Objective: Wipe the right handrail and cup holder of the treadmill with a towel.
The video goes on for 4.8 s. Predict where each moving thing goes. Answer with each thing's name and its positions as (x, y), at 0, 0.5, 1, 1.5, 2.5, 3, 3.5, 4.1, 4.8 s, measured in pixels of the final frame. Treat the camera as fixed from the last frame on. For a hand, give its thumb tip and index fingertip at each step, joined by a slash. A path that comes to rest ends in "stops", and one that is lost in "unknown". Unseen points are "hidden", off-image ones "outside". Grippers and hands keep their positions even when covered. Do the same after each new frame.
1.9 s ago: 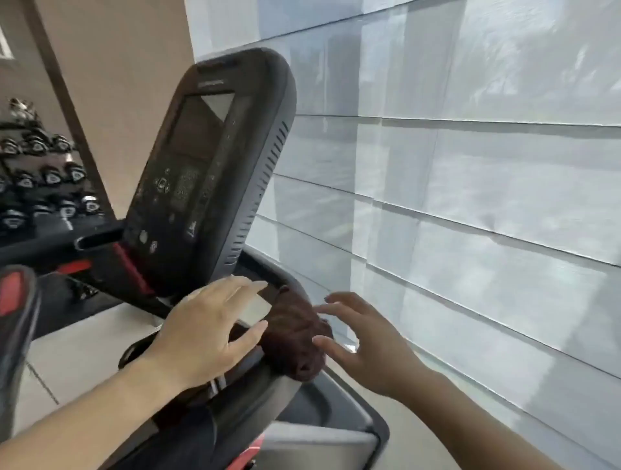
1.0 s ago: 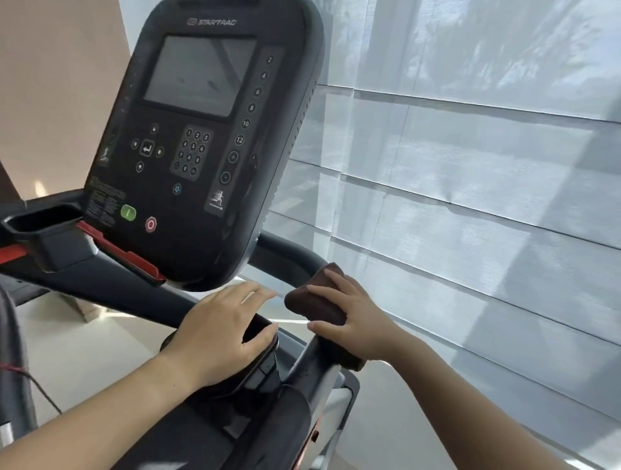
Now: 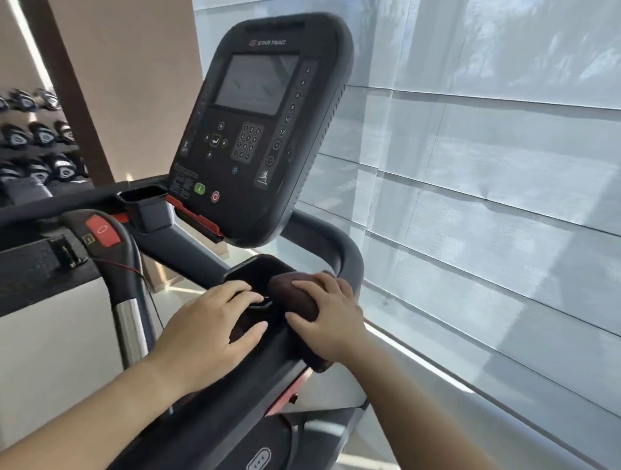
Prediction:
dark brown towel: (301, 305) (298, 313) (255, 345) (250, 348) (270, 270) (246, 255) (223, 294) (256, 274) (278, 265)
left hand: (266, 324)/(268, 295) (249, 388)/(249, 351) (191, 446)/(209, 389) (191, 416)/(214, 360) (204, 259)/(205, 247) (173, 260)/(178, 261) (158, 259)/(170, 267) (178, 252)/(177, 263) (175, 261)/(174, 269)
right hand: (286, 311)/(290, 280) (283, 302)/(292, 287) (238, 353)/(249, 325) (234, 349)/(250, 319) (260, 262)/(261, 246) (238, 251)/(235, 233) (200, 276)/(205, 259) (258, 268)/(261, 249) (286, 252)/(278, 248)

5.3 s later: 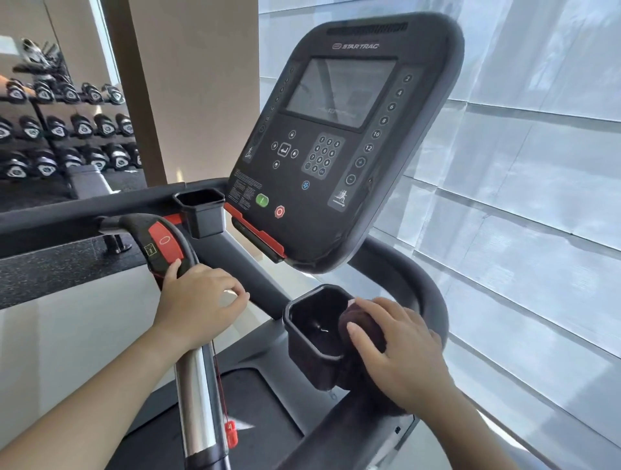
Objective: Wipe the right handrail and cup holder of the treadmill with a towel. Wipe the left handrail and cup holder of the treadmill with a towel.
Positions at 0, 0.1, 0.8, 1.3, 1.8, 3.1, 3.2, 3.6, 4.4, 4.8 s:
dark brown towel: (367, 339) (371, 356) (345, 358) (306, 353) (343, 311) outside outside outside hidden hidden
right hand: (352, 327)/(347, 302) (377, 339)/(349, 305) (327, 366)/(326, 327) (268, 340)/(268, 311) (330, 293)/(329, 278) outside outside outside unknown

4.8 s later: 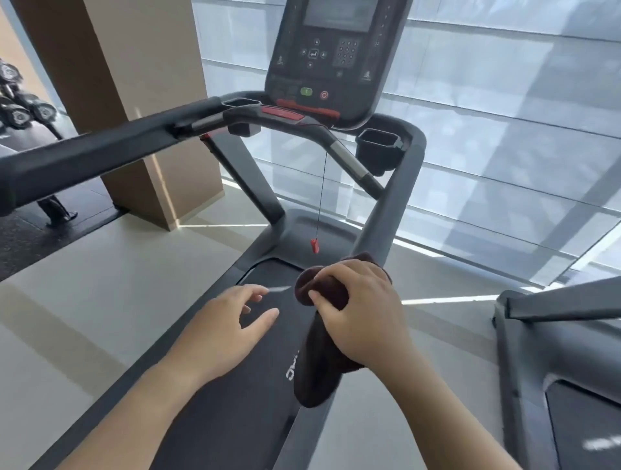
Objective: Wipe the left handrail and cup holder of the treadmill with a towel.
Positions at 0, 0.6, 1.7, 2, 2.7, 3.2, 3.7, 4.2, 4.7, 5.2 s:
dark brown towel: (332, 296) (331, 264) (359, 245) (386, 188) (347, 147) (341, 143) (331, 132) (318, 121) (298, 99) (279, 105)
left hand: (277, 311)/(273, 288) (289, 250)/(293, 237) (294, 168)/(307, 169) (333, 141)/(340, 141) (309, 117)/(306, 126) (308, 119)/(305, 127) (287, 105)/(288, 118) (280, 104)/(279, 116) (260, 103)/(254, 118) (250, 104)/(240, 114)
right hand: (311, 291)/(313, 282) (316, 258)/(318, 251) (342, 237)/(361, 223) (375, 177)/(386, 173) (349, 138)/(353, 142) (342, 136)/(351, 140) (332, 125)/(340, 128) (319, 114)/(326, 117) (299, 92)/(305, 95) (274, 99)/(282, 101)

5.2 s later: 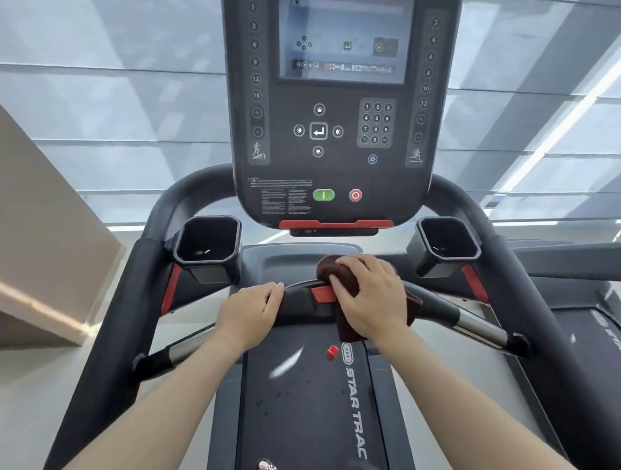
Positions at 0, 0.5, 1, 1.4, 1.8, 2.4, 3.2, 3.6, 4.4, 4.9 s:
dark brown towel: (347, 286) (298, 302) (275, 308) (212, 338) (202, 342) (234, 324) (162, 296) (113, 288) (101, 339) (34, 465)
left hand: (277, 284)/(266, 308) (224, 298)/(226, 306) (138, 356)/(135, 326) (124, 350)/(128, 317) (115, 348)/(123, 314) (113, 350)/(125, 317) (126, 326)/(110, 299) (109, 349)/(94, 328) (79, 448)/(57, 418) outside
right hand: (335, 278)/(338, 265) (267, 300)/(268, 282) (249, 312)/(253, 298) (168, 353)/(180, 334) (167, 355)/(177, 339) (209, 323)/(217, 307) (145, 281)/(149, 266) (80, 287)/(90, 275) (65, 337)/(72, 324) outside/(11, 443)

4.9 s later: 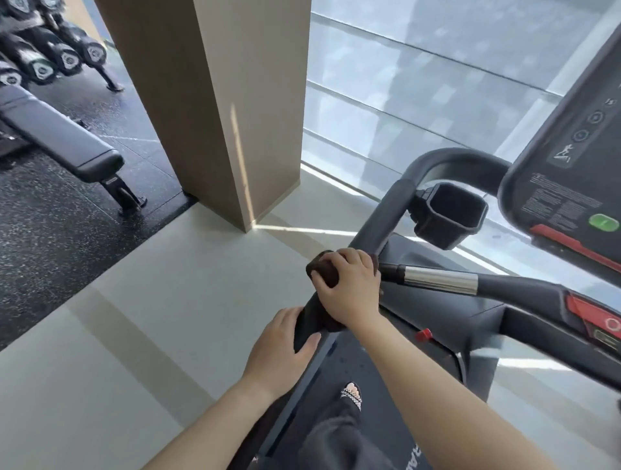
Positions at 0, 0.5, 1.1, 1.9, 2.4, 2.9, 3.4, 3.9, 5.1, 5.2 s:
dark brown towel: (330, 279) (345, 253) (341, 269) (282, 345) (278, 355) (334, 280) (445, 204) (447, 213) (451, 199) (461, 198)
left hand: (319, 330)/(314, 310) (319, 330)/(310, 305) (320, 330)/(314, 307) (250, 413)/(254, 382) (248, 419)/(257, 381) (313, 343)/(312, 312) (388, 234)/(379, 213) (404, 211)/(390, 191) stops
right hand: (315, 270)/(321, 259) (333, 235)/(338, 231) (328, 263)/(333, 252) (266, 337)/(276, 321) (269, 344)/(283, 327) (332, 268)/(335, 257) (452, 193)/(452, 187) (456, 205)/(460, 202) (459, 179)/(460, 178) (471, 179)/(472, 180)

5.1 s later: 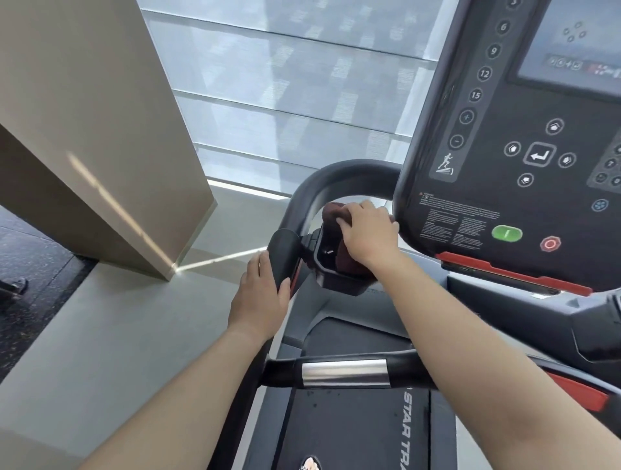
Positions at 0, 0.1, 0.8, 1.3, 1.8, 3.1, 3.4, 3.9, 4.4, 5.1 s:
dark brown towel: (342, 240) (351, 240) (336, 280) (243, 410) outside (226, 348) outside outside outside outside
left hand: (286, 278)/(265, 251) (286, 278)/(266, 251) (286, 278)/(268, 254) (175, 439)/(175, 399) outside outside outside outside outside outside
right hand: (342, 215)/(346, 209) (354, 217)/(358, 212) (336, 269)/(336, 261) (247, 387)/(245, 363) outside (216, 338)/(231, 319) outside outside outside outside

